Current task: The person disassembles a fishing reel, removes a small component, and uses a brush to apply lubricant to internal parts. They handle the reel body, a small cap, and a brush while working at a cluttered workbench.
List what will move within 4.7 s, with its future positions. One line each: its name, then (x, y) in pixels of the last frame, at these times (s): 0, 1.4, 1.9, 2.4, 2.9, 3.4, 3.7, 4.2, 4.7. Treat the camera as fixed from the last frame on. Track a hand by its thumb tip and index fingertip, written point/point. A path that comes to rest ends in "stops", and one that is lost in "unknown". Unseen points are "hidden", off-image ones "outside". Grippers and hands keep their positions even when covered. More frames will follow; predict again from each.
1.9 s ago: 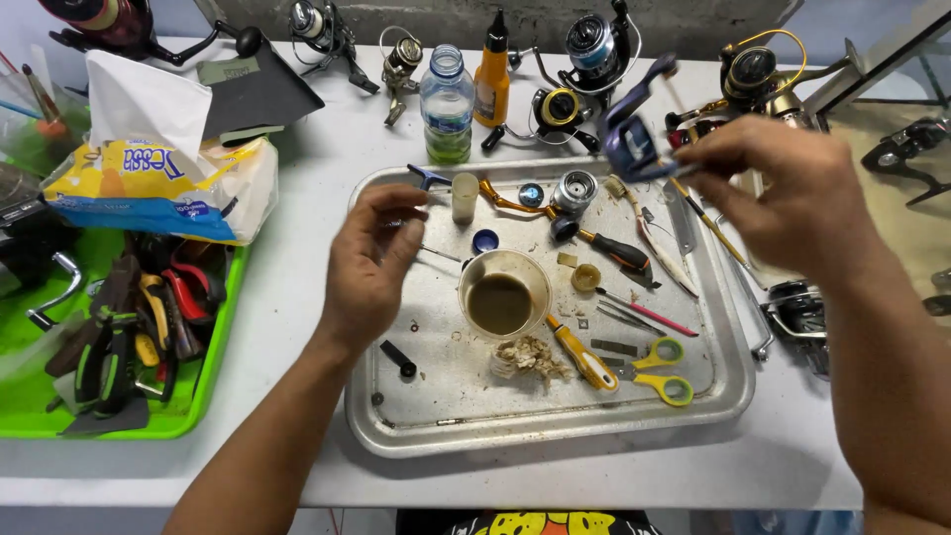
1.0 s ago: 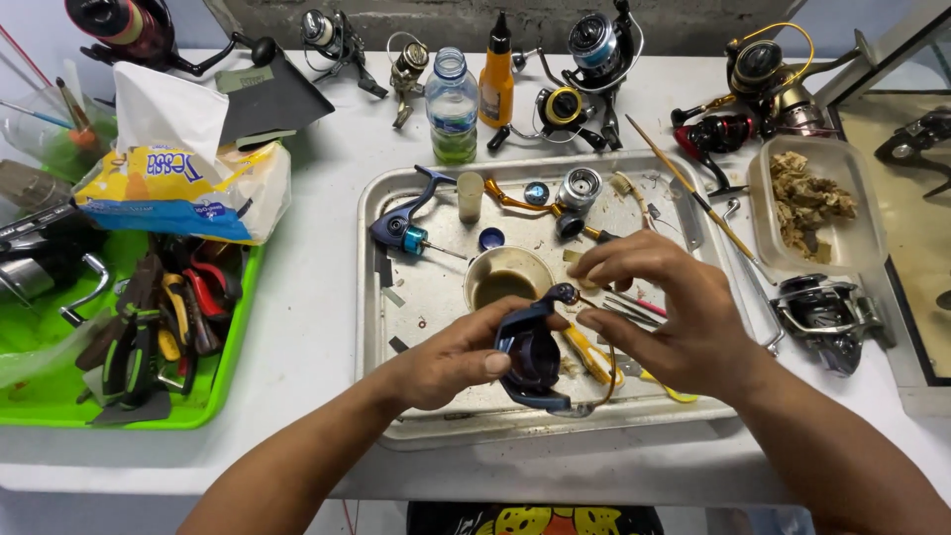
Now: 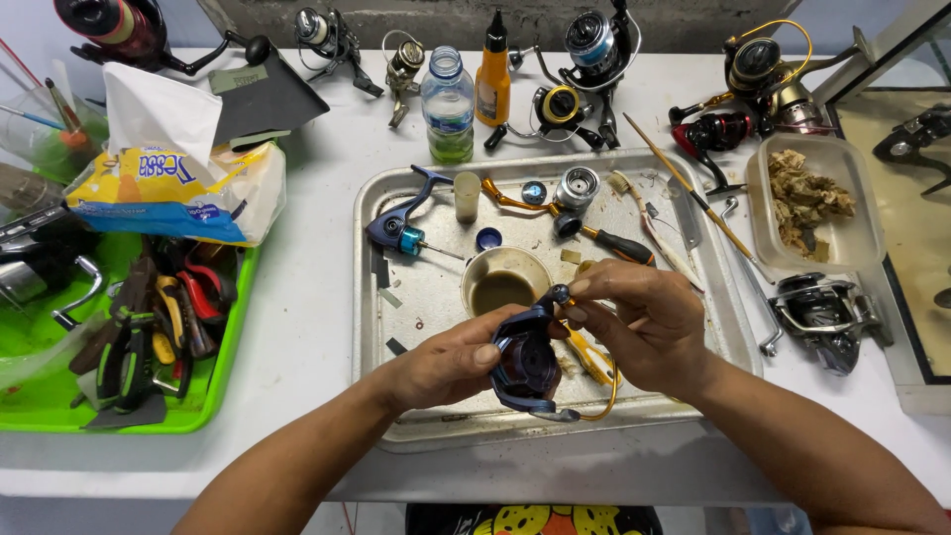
blue reel rotor with gold bail wire: (528, 363) (510, 373) stops
left hand: (491, 354)/(557, 328) (508, 308)/(543, 356) stops
right hand: (573, 309)/(575, 287) (545, 324)/(545, 304) (543, 324)/(546, 307) (548, 322)/(546, 304) (547, 321)/(544, 305) (547, 323)/(545, 304) (551, 323)/(556, 298) (545, 324)/(545, 303) (548, 332)/(547, 314)

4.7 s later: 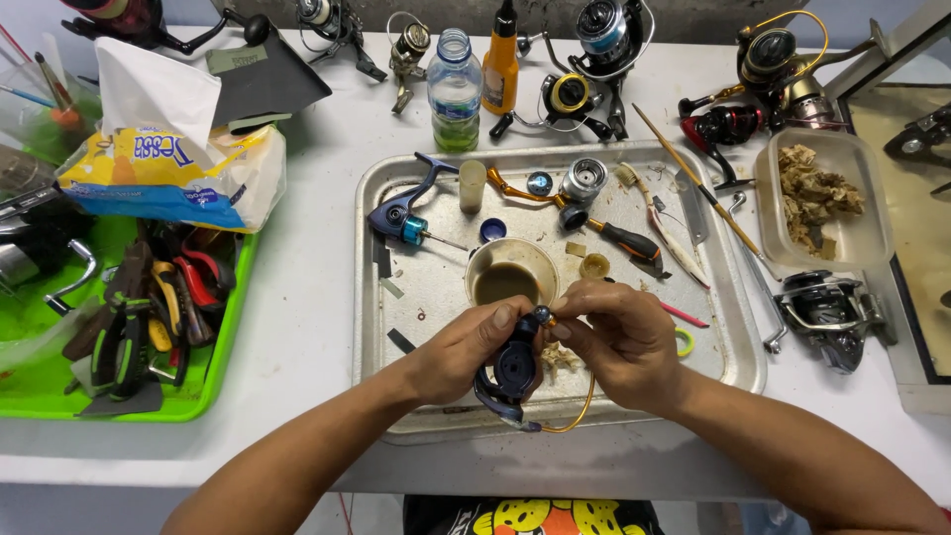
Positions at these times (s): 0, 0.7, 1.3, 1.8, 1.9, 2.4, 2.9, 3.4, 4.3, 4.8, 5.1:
left hand: (516, 303)/(545, 352) (518, 305)/(546, 354) (519, 306)/(547, 356) (520, 308)/(548, 357) (521, 307)/(546, 357) (522, 307)/(550, 352) (513, 334)/(529, 330) (533, 348)/(535, 327) (518, 320)/(535, 340) (503, 291)/(545, 357) (505, 294)/(542, 358)
right hand: (555, 327)/(554, 308) (554, 325)/(554, 309) (556, 334)/(551, 325) (556, 330)/(555, 319) (556, 326)/(556, 313) (555, 329)/(552, 315) (556, 349)/(558, 299) (565, 335)/(551, 310) (572, 320)/(556, 310) (566, 331)/(571, 312) (561, 336)/(567, 316)

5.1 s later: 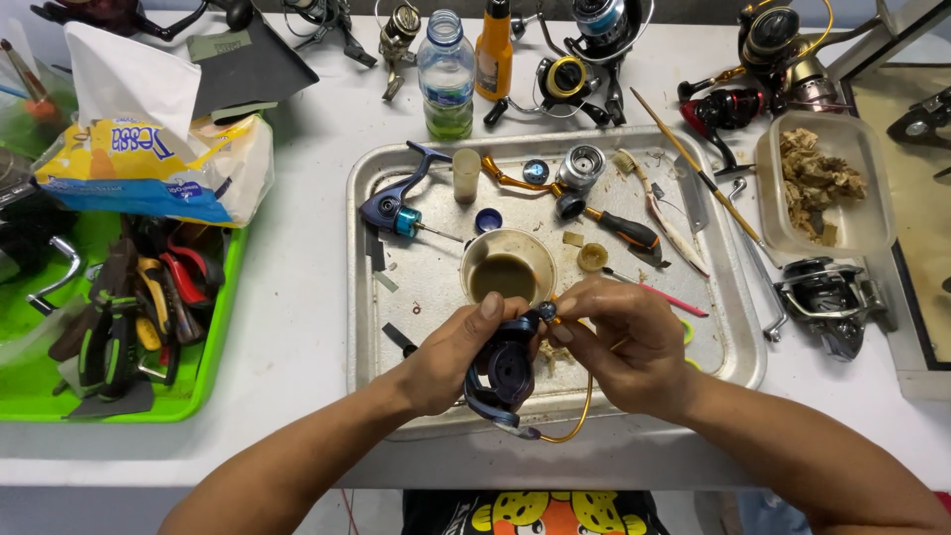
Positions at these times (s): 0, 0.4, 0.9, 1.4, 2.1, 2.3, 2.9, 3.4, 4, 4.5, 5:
blue reel rotor with gold bail wire: (505, 369) (506, 365) (505, 363) (506, 363) (509, 346) (539, 338) (704, 211) (686, 228) (670, 236) (681, 235) (717, 251)
blue reel body with shaft: (385, 207) (385, 207) (385, 207) (385, 207) (385, 207) (385, 207) (399, 210) (400, 200) (403, 198) (399, 194) (405, 221)
left hand: (501, 287)/(540, 353) (503, 286)/(543, 349) (498, 284)/(544, 348) (496, 285)/(543, 349) (494, 307)/(530, 310) (494, 325)/(530, 292) (398, 189)/(390, 206) (418, 197)/(405, 168) (417, 192)/(413, 176) (400, 196)/(399, 189) (399, 197)/(411, 190)
right hand: (559, 329)/(565, 310) (554, 328)/(560, 305) (557, 317)/(560, 300) (556, 318)/(557, 297) (533, 430)/(536, 281) (558, 410)/(579, 268) (696, 256)/(762, 151) (684, 276)/(740, 165) (673, 291)/(721, 172) (706, 271)/(737, 161) (785, 198)/(672, 207)

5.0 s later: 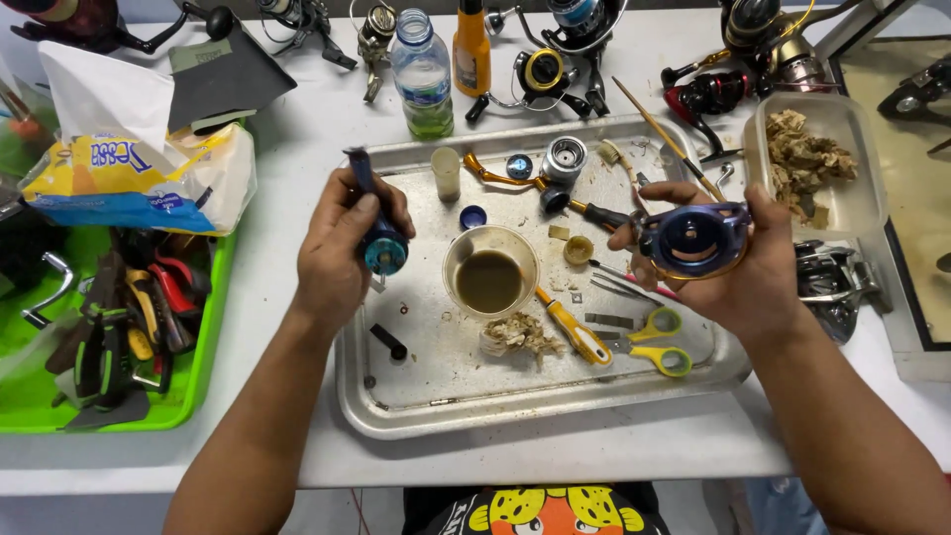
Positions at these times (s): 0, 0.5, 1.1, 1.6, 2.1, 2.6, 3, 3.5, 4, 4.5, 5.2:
blue reel rotor with gold bail wire: (691, 239) (571, 284) (473, 237) (243, 135) (173, 127) (192, 129) (195, 128) (194, 126) (215, 133) (315, 163) (432, 206)
blue reel body with shaft: (374, 223) (442, 302) (388, 281) (182, 207) (109, 200) (122, 197) (129, 197) (127, 195) (153, 196) (249, 208) (364, 234)
clear plastic cup of murky liquid: (490, 272) (490, 272) (490, 272) (460, 285) (295, 137) (277, 161) (278, 156) (283, 172) (291, 175) (284, 152) (284, 152)
left hand: (371, 199)/(383, 191) (507, 334)/(495, 258) (464, 291)/(442, 221) (252, 197)/(216, 141) (204, 184)/(133, 126) (213, 186)/(153, 130) (215, 183)/(156, 128) (210, 182)/(156, 127) (230, 184)/(175, 130) (318, 218)/(278, 161) (413, 247)/(398, 188)
right hand: (754, 183)/(646, 197) (609, 219)/(522, 271) (573, 209)/(526, 188) (485, 326)/(441, 226) (318, 188)/(285, 77) (275, 178)/(244, 90) (277, 182)/(231, 74) (288, 188)/(291, 167) (278, 203)/(296, 163) (448, 147)/(448, 114) (643, 192)/(653, 194)

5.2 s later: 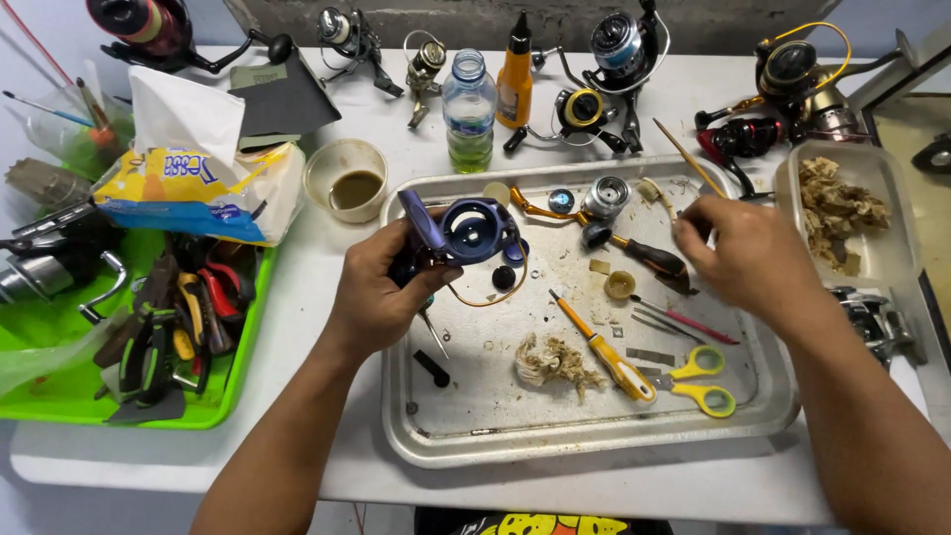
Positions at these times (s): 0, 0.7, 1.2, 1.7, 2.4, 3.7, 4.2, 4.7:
blue reel rotor with gold bail wire: (475, 232) (420, 211) (414, 204) (366, 186) (423, 202) (470, 231) (494, 255) (491, 256)
blue reel body with shaft: (416, 256) (361, 246) (352, 240) (305, 231) (372, 239) (413, 261) (428, 276) (423, 276)
crumpled dirty tissue: (554, 363) (554, 363) (528, 371) (403, 230) (422, 225) stops
small amber cap of grease: (620, 284) (621, 288) (504, 327) stops
left hand: (455, 269)/(444, 213) (412, 256)/(386, 196) (404, 252)/(375, 191) (363, 235)/(328, 174) (412, 251)/(393, 193) (459, 276)/(445, 216) (472, 295)/(463, 233) (467, 293)/(458, 232)
right hand: (676, 229)/(685, 231) (615, 303)/(635, 266) (550, 380)/(526, 363) (435, 225)/(426, 220) (634, 305)/(636, 271) (622, 283)/(640, 289) (725, 310)/(724, 298) (738, 247)/(735, 230)

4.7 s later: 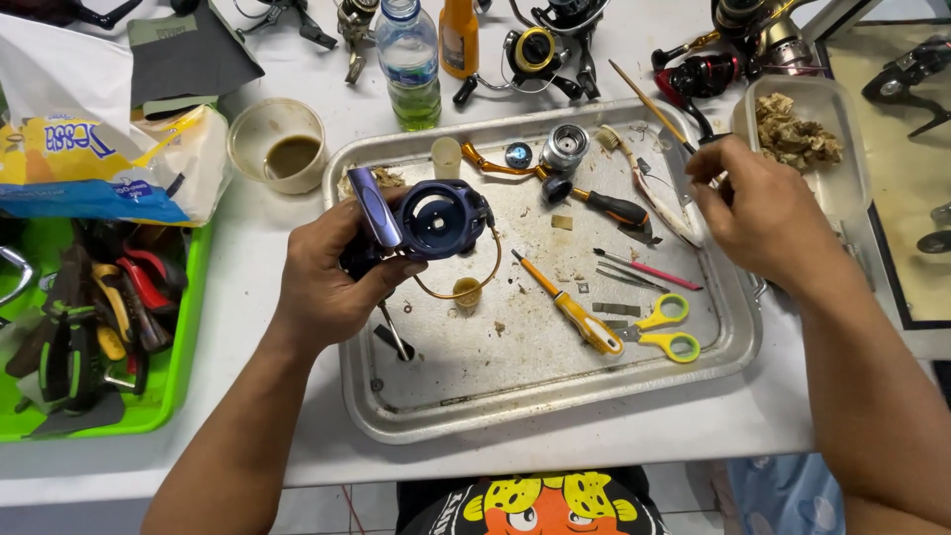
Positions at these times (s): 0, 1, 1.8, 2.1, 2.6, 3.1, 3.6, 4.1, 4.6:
blue reel rotor with gold bail wire: (441, 218) (450, 229) (419, 204) (420, 206) (424, 209) (445, 220) (463, 239) stops
blue reel body with shaft: (369, 245) (379, 255) (348, 238) (345, 240) (351, 243) (376, 252) (398, 264) stops
small pink-handled brush: (652, 270) (659, 244) (529, 276) (523, 283) (520, 282) (588, 282) (560, 263) stops
left hand: (419, 260)/(403, 194) (430, 270)/(416, 204) (405, 247)/(380, 180) (404, 248)/(383, 184) (409, 252)/(387, 182) (429, 262)/(410, 207) (447, 276)/(435, 210) stops
right hand: (697, 191)/(694, 175) (671, 275)/(678, 258) (513, 289)/(498, 279) (503, 298)/(488, 287) (503, 297)/(489, 286) (574, 289)/(557, 277) (536, 265)/(522, 249) stops

